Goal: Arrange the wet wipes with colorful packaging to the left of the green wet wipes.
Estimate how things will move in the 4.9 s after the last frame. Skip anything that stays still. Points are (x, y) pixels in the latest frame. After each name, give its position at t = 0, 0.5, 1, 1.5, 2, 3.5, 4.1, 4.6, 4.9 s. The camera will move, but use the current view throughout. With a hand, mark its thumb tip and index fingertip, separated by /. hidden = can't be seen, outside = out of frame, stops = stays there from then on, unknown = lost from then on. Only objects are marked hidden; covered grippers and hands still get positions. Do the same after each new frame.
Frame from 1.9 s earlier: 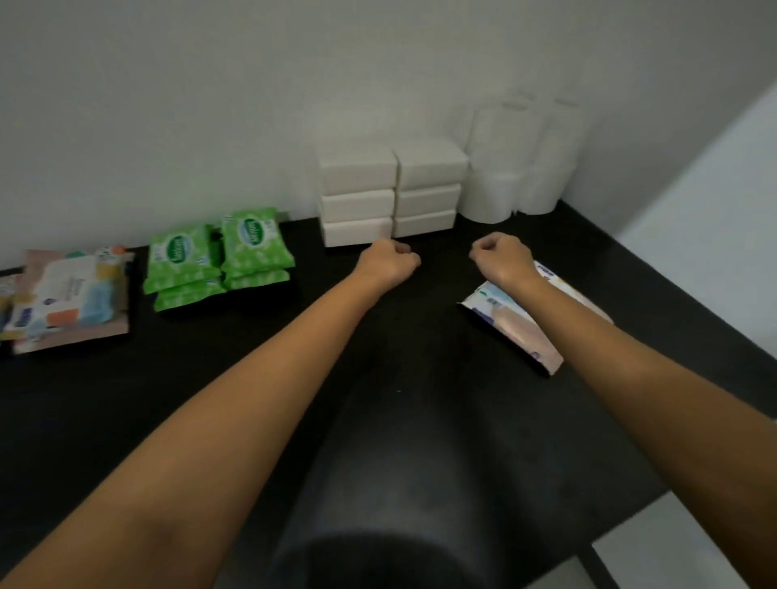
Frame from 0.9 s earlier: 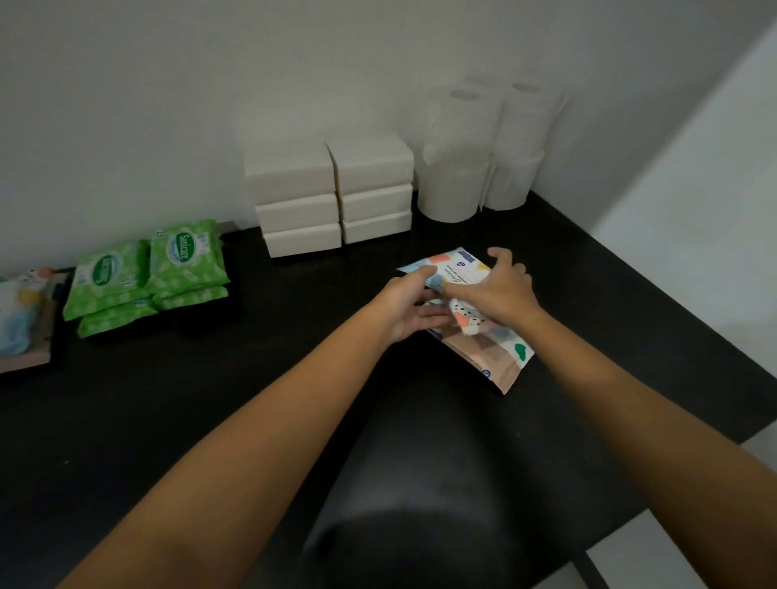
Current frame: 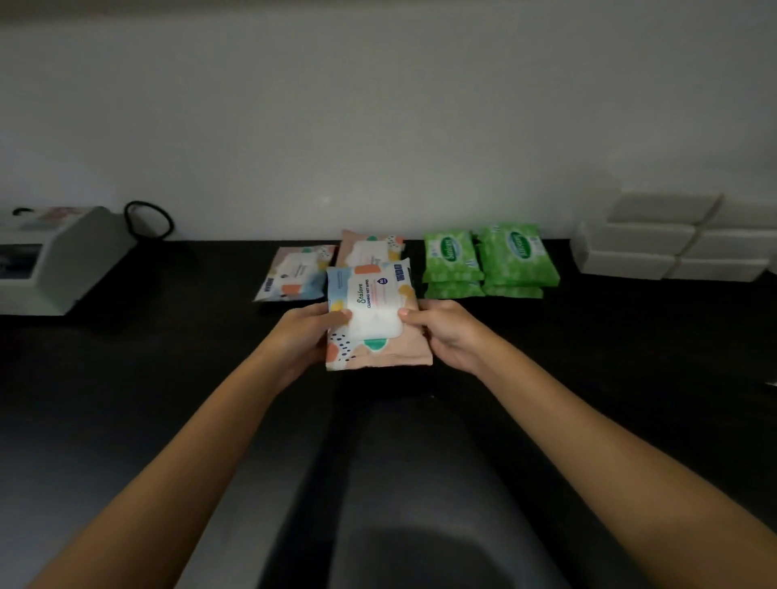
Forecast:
colorful wet wipes pack: (375, 313) (292, 266) stops
colorful wet wipes pack: hidden hidden hidden hidden hidden outside (696, 349) (425, 247) (332, 264)
left hand: (350, 313)/(355, 305) (265, 263)/(261, 253) (274, 259)/(269, 251) (270, 259)/(260, 250) (339, 239)/(336, 222) outside (652, 332)/(628, 314) (382, 250)/(420, 280) (327, 253)/(336, 252)
right hand: (399, 318)/(394, 311) (311, 262)/(321, 261) (319, 253)/(336, 256) (318, 250)/(330, 255) (399, 241)/(405, 240) outside (702, 323)/(703, 322) (443, 270)/(454, 251) (372, 270)/(362, 246)

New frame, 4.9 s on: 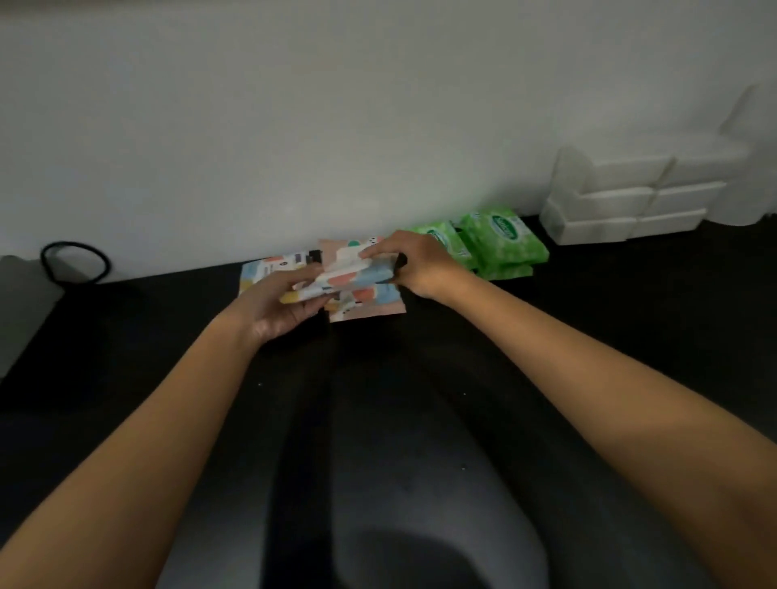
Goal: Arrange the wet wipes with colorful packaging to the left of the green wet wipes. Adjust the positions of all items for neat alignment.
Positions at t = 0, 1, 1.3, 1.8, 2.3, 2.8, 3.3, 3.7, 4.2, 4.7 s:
colorful wet wipes pack: (270, 271) (270, 271) (280, 289) (285, 289) (278, 291) (279, 289) (266, 287) (266, 287) hidden hidden
colorful wet wipes pack: hidden hidden hidden (285, 322) (278, 324) (279, 324) (296, 320) (314, 315) hidden hidden
stack of colorful wet wipes packs: (365, 300) (365, 300) (365, 300) (368, 314) (361, 316) (359, 316) (347, 310) stops
left hand: (332, 267)/(333, 264) (335, 264)/(331, 267) (276, 264)/(242, 255) (273, 274)/(252, 269) (264, 277)/(243, 270) (265, 273)/(247, 268) (337, 213)/(317, 202) (506, 199)/(482, 187) (582, 220)/(562, 216) (630, 222)/(619, 223)
right hand: (382, 276)/(363, 253) (369, 263)/(380, 260) (340, 262)/(384, 255) (342, 268)/(377, 258) (334, 268)/(372, 259) (332, 266)/(368, 260) (410, 210)/(435, 209) (591, 191)/(593, 193) (751, 224)/(741, 217) (763, 220)/(750, 219)

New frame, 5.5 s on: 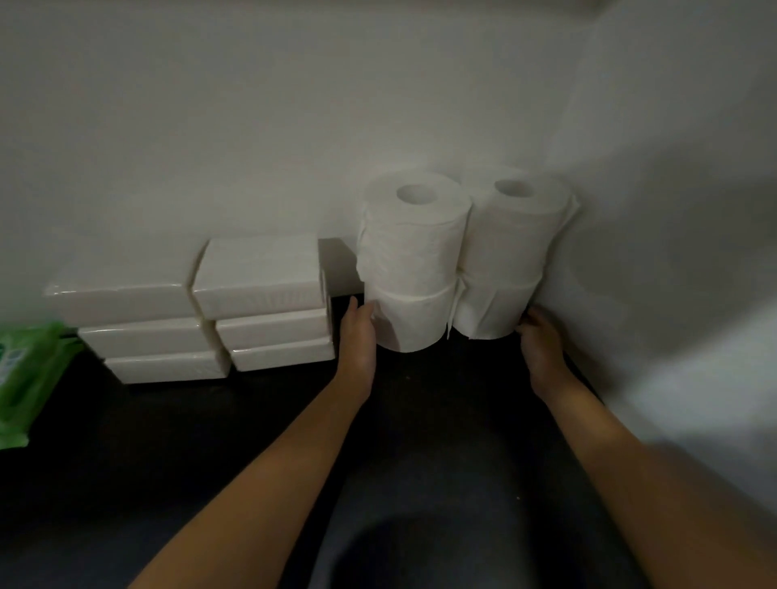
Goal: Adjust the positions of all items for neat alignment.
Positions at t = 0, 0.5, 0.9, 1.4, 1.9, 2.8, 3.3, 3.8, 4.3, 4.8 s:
stack of white tissue packs: (204, 308) (204, 308) (204, 308) (204, 308) (204, 308) (204, 308) (204, 308) (204, 308) (225, 305) (235, 305)
left hand: (372, 301)/(353, 295) (379, 300)/(373, 283) (382, 298)/(372, 287) (387, 298)/(376, 288) (377, 298)/(364, 286) (402, 280)/(381, 255) (350, 270)/(339, 242) outside/(14, 296) (100, 340)/(139, 325) (89, 340)/(142, 335)
right hand: (516, 328)/(509, 307) (509, 331)/(512, 302) (507, 332)/(505, 325) (505, 331)/(511, 320) (507, 346)/(516, 326) (500, 354)/(520, 330) (439, 359)/(448, 337) (341, 312)/(357, 311) (345, 322)/(348, 325) (350, 340)/(352, 331)

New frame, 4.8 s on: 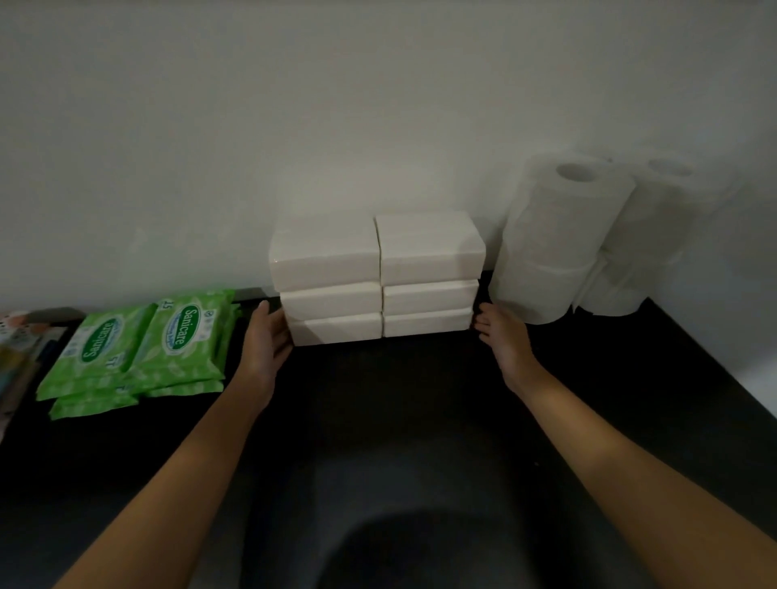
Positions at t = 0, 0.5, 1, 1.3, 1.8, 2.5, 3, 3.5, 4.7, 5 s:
stack of green wet wipes packs: (141, 351) (141, 351) (141, 351) (141, 351) (141, 351) (141, 351) (141, 351) (141, 351) (231, 330) (243, 334)
left hand: (269, 303)/(298, 302) (289, 296)/(306, 288) (289, 301)/(305, 293) (284, 292)/(305, 289) (285, 287)/(305, 284) (284, 300)/(304, 296) (284, 296)/(306, 292) (286, 295)/(308, 289) (70, 342)/(62, 337) (96, 336)/(82, 339)
right hand: (484, 311)/(477, 305) (486, 324)/(483, 306) (477, 330)/(467, 303) (487, 289)/(470, 290) (471, 270)/(453, 270) (476, 279)/(457, 278) (474, 275)/(453, 270) (478, 271)/(454, 268) (197, 348)/(238, 333) (175, 338)/(209, 338)

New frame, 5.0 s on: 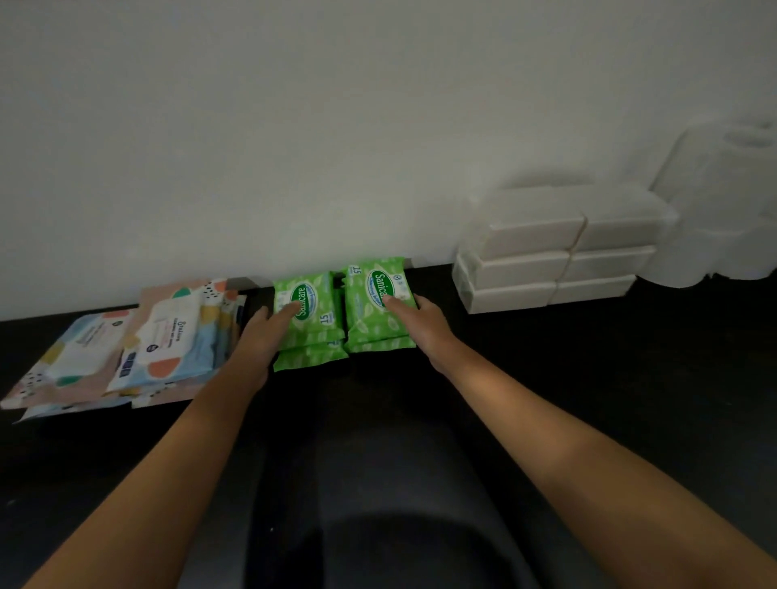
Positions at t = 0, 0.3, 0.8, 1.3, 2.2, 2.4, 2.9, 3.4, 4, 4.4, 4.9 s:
colorful wet wipes pack: (168, 336) (168, 336) (168, 336) (168, 336) (168, 336) (168, 336) (168, 336) (168, 336) (168, 336) (168, 336) (210, 331)
stack of colorful wet wipes packs: (170, 393) (170, 393) (170, 393) (170, 393) (170, 393) (170, 393) (170, 393) (170, 393) (170, 393) (170, 393) (206, 388)
stack of green wet wipes packs: (342, 312) (343, 313) (352, 310) (355, 305) (348, 306) (348, 306) (349, 305) (349, 304) (360, 302) stops
left hand: (298, 299)/(266, 305) (302, 312)/(300, 304) (312, 315)/(312, 304) (316, 310)/(317, 298) (307, 315)/(311, 301) (304, 317)/(308, 303) (306, 316)/(309, 303) (291, 306)/(269, 298) (110, 311)/(101, 283) (92, 337)/(106, 340) (145, 340)/(135, 342)
right hand: (379, 298)/(389, 302) (378, 300)/(383, 304) (386, 299)/(388, 301) (388, 292)/(390, 294) (386, 290)/(387, 293) (386, 290)/(386, 294) (386, 290)/(386, 295) (396, 279)/(417, 268) (249, 300)/(270, 285) (202, 336)/(233, 327) (208, 350)/(216, 346)

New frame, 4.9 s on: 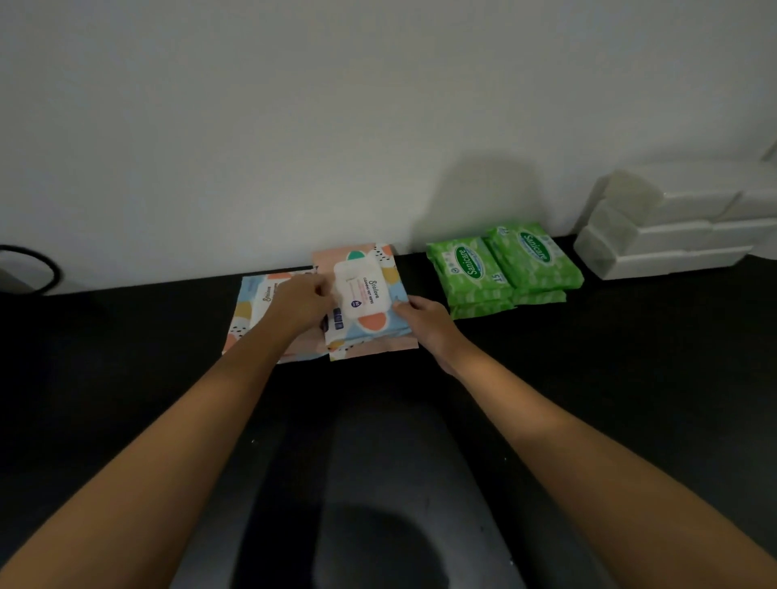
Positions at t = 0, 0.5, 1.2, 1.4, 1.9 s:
colorful wet wipes pack: (272, 316) (280, 314) (285, 318) (286, 318) (289, 313)
left hand: (331, 298)/(332, 298) (253, 275)/(255, 267) (252, 305)/(232, 289) stops
right hand: (396, 307)/(388, 305) (403, 296)/(390, 298) (398, 293)/(389, 291) stops

